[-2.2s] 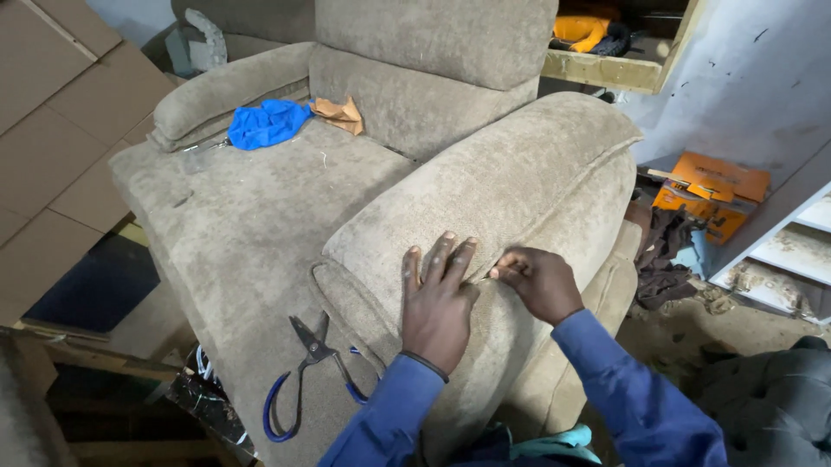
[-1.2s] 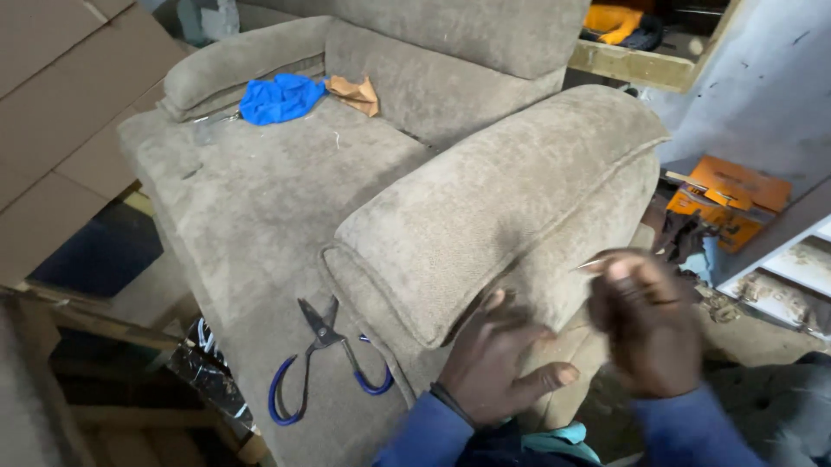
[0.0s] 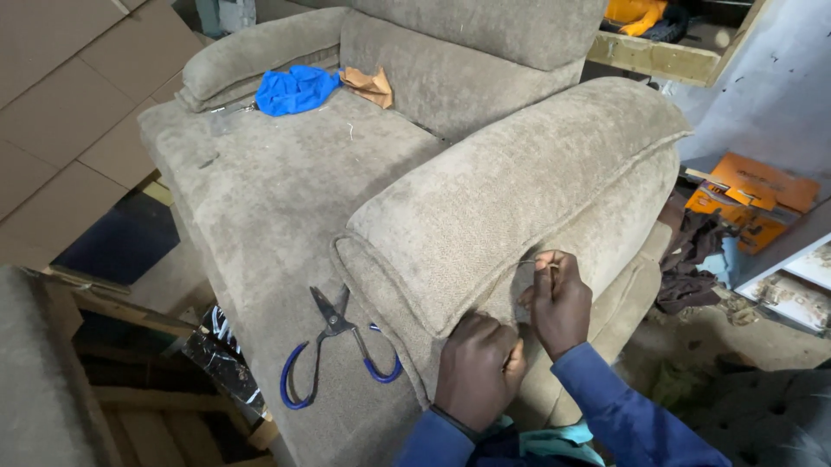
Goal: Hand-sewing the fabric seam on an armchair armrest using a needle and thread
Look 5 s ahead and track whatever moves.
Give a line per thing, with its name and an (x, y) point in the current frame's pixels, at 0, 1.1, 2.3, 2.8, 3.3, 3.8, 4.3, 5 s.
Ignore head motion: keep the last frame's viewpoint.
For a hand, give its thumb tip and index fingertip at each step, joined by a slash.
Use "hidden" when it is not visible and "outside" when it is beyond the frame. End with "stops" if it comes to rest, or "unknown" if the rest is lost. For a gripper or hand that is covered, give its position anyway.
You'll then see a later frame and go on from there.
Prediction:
curved needle with thread: (530, 261) (517, 271) (517, 274) (515, 276) (518, 276) (504, 280) (525, 269) (503, 285)
left hand: (517, 343)/(504, 358) (515, 339)/(503, 356) (514, 343)/(502, 358) (512, 339)/(500, 359) (509, 343)/(496, 362) (513, 344)/(498, 362) (484, 306)/(495, 293) (502, 300)/(496, 292)
right hand: (541, 262)/(540, 264) (531, 273)/(543, 276) (522, 273)/(533, 278) (518, 273)/(528, 277) (525, 274)/(529, 276) (508, 276)/(517, 277) (529, 266)/(543, 282) (509, 294)/(511, 279)

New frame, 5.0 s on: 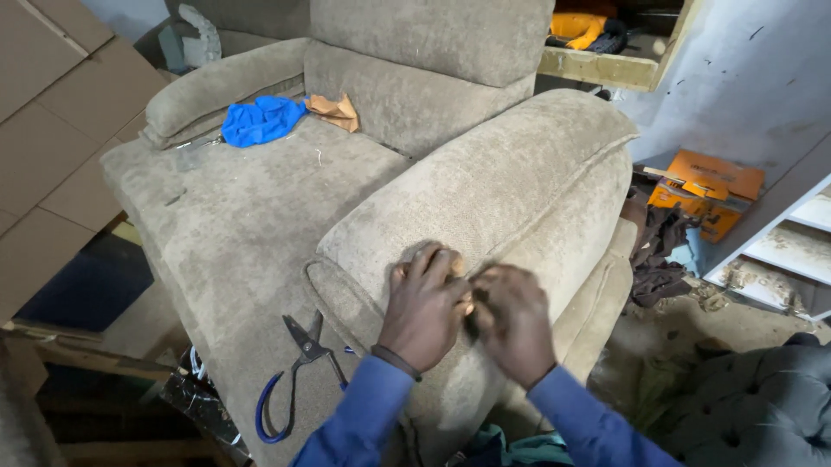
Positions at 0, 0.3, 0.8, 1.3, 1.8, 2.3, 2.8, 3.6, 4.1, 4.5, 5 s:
curved needle with thread: (469, 292) (468, 299) (615, 224) (561, 269) (557, 260) (486, 281) (491, 279) (485, 281) stops
left hand: (468, 307)/(462, 299) (468, 307)/(461, 313) (524, 350)/(490, 362) (486, 338)/(457, 355) (456, 332)/(427, 287) (454, 300)/(426, 279) (457, 283)/(464, 219) (452, 277)/(463, 220) (450, 280)/(463, 221) (455, 280)/(464, 220) (457, 281)/(463, 220)
right hand: (476, 300)/(476, 286) (470, 327)/(452, 318) (638, 243)/(639, 254) (592, 265)/(582, 278) (594, 265)/(577, 265) (503, 280)/(501, 290) (508, 284)/(502, 291) (498, 281)/(493, 289) (492, 271)/(494, 281) (491, 281)/(486, 282) (499, 277)/(495, 279)

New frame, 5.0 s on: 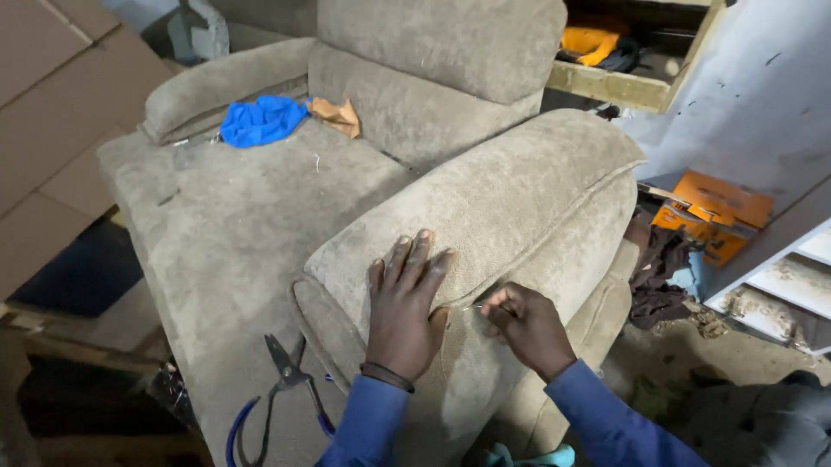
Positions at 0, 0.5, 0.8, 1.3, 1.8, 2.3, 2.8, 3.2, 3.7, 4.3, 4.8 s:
curved needle with thread: (473, 307) (474, 314) (483, 298) (444, 328) (492, 347) (592, 354) (475, 311) stops
left hand: (444, 314)/(453, 253) (437, 327)/(459, 290) (433, 351)/(453, 330) (445, 343)/(448, 336) (466, 434)/(477, 383) (457, 417)/(431, 430) (463, 424)/(448, 428) (462, 430)/(443, 434) (475, 411)/(475, 385) (419, 344)/(437, 288) (420, 338)/(435, 293)
right hand: (488, 310)/(485, 311) (493, 322)/(491, 304) (486, 291)/(492, 312) (432, 368)/(448, 323) (524, 359)/(511, 363) (610, 366)/(602, 367) (488, 313)/(488, 315) (488, 310)/(490, 309) (482, 312)/(479, 315) (478, 311)/(489, 317) (480, 312)/(487, 312)

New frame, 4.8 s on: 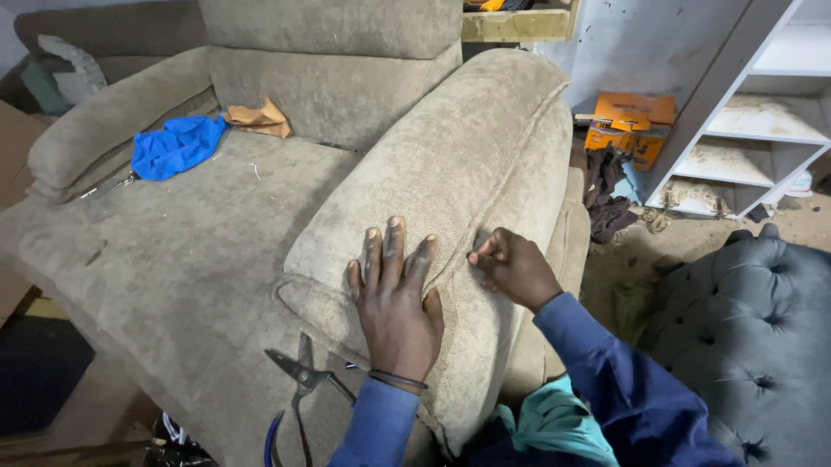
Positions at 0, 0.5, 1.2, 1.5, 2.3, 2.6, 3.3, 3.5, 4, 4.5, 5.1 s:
curved needle with thread: (467, 258) (471, 262) (466, 261) (470, 248) (525, 264) (668, 221) (558, 263) (575, 258) (482, 265) (475, 254) (474, 254)
left hand: (432, 292)/(434, 242) (434, 295)/(446, 255) (453, 299)/(463, 279) (463, 294)/(455, 281) (496, 369)/(504, 302) (516, 357)/(486, 374) (489, 346)/(450, 386) (508, 358)/(472, 390) (508, 371)/(475, 400) (483, 328)/(466, 297) (433, 282)/(440, 259)
right hand: (476, 256)/(481, 255) (478, 265)/(484, 260) (463, 256)/(487, 263) (469, 259)/(474, 237) (545, 272)/(534, 272) (681, 232)/(665, 230) (589, 263)/(567, 263) (610, 258)/(589, 257) (503, 261)/(496, 266) (493, 260)/(487, 260) (488, 256)/(481, 256)

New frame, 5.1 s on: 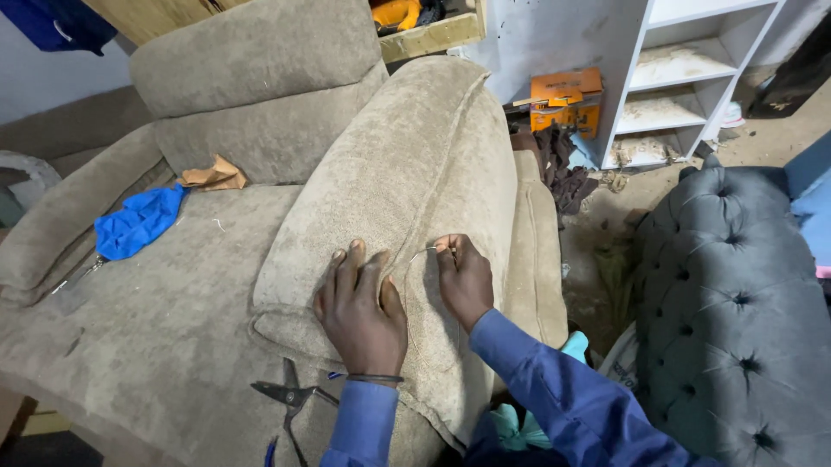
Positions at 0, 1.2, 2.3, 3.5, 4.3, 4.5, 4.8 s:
curved needle with thread: (427, 248) (427, 249) (424, 250) (419, 255) (385, 294) (366, 297) (416, 270)
left hand: (388, 280)/(387, 257) (396, 271)/(370, 235) (396, 270)/(371, 234) (408, 310)/(409, 292) (398, 306)/(395, 318) (378, 298)/(386, 305) (415, 324)/(441, 283)
right hand: (440, 246)/(435, 248) (441, 245)/(435, 248) (432, 248)/(427, 254) (426, 254)/(425, 248) (412, 318)/(392, 292) (394, 330)/(383, 316) (438, 272)/(428, 287)

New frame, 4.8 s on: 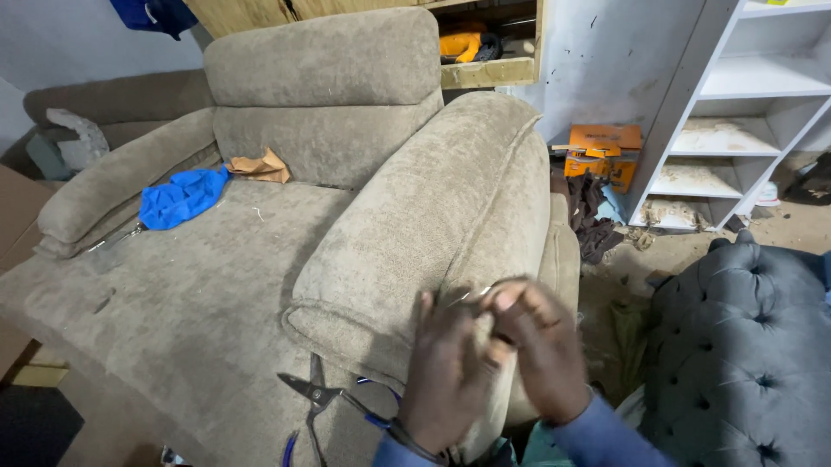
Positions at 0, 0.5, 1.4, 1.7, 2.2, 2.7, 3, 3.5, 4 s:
curved needle with thread: (478, 293) (553, 255) (470, 269) (468, 268) (464, 274) (462, 281) (460, 281) (460, 282) (467, 282)
left hand: (491, 345)/(503, 311) (492, 352)/(462, 382) (447, 318)/(417, 266) (432, 306)/(420, 266) (430, 307)/(419, 269) stops
right hand: (501, 299)/(486, 312) (586, 256)/(571, 263) (478, 264)/(477, 271) (477, 264)/(475, 270) (475, 270)/(470, 274) (471, 277)/(465, 285) (469, 273)/(469, 284) (469, 272)/(468, 282) (476, 274)/(476, 277)

